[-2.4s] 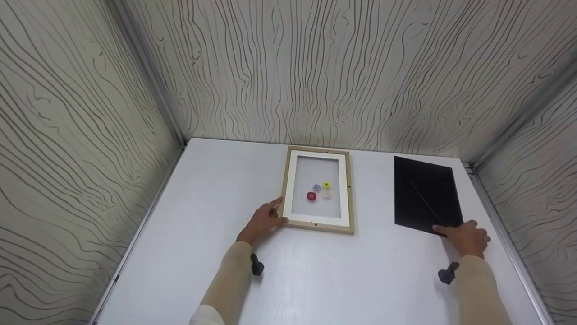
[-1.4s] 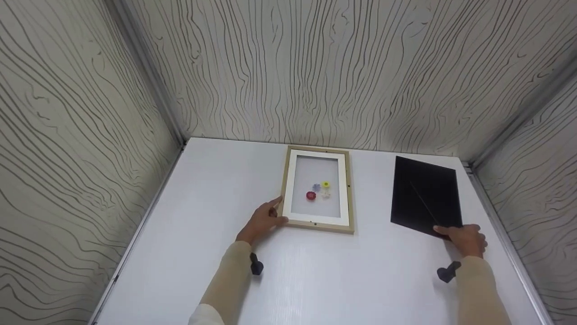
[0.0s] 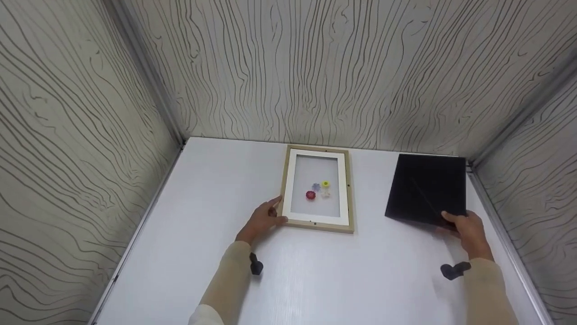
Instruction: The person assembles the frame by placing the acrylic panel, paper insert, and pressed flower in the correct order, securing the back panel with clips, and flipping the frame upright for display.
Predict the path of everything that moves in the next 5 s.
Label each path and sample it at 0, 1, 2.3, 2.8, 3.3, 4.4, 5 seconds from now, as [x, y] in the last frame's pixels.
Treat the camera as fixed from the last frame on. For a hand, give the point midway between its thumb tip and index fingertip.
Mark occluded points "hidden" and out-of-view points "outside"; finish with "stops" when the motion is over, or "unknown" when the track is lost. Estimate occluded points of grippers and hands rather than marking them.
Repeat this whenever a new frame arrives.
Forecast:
black back panel: [428, 190] [425, 188] [418, 180] [411, 176] [405, 174] [387, 172] [371, 169]
left hand: [291, 215] [292, 215] [291, 215] [291, 214] [291, 215] [288, 206] [301, 200]
right hand: [455, 219] [456, 216] [448, 209] [441, 206] [434, 203] [417, 198] [402, 196]

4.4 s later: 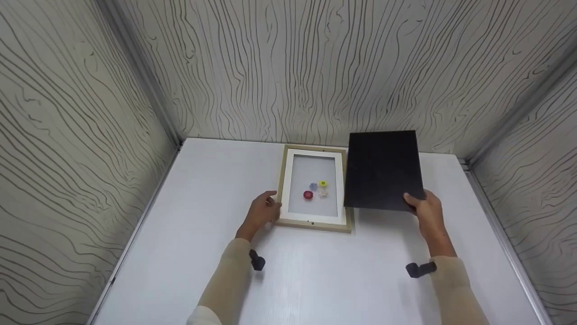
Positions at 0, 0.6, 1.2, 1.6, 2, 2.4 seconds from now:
black back panel: [384, 171] [368, 168] [352, 169] [343, 170] [337, 171] [332, 172]
left hand: [286, 206] [298, 200] [306, 197] [309, 194] [311, 195] [309, 200]
right hand: [414, 197] [399, 195] [385, 196] [376, 197] [369, 198] [364, 200]

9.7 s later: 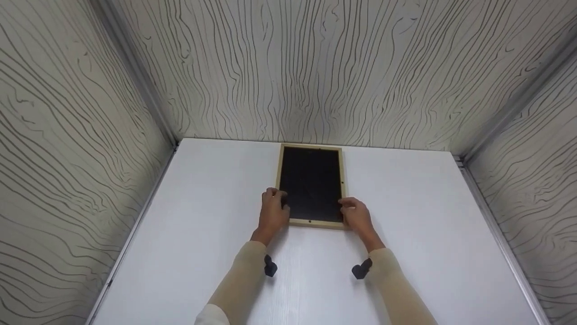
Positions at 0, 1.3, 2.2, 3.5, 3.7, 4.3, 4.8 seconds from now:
left hand: [293, 207] [327, 212] [333, 207] stops

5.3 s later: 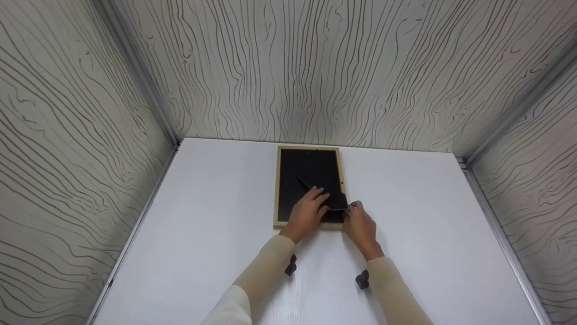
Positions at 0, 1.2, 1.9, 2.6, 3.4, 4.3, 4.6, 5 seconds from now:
right hand: [353, 219] [355, 218] [352, 219] [355, 217] [321, 227] [316, 229] stops

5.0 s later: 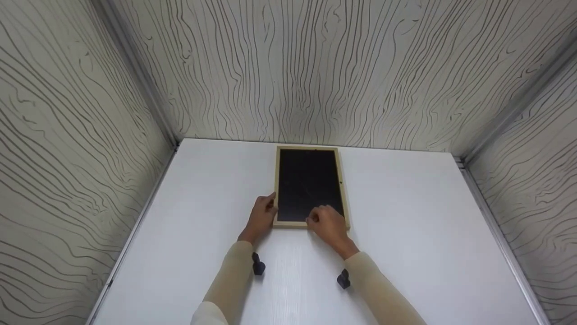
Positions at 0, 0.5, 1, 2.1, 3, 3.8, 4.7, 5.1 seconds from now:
right hand: [316, 228] [316, 226] [317, 226] [317, 225] [345, 211] [358, 221] stops

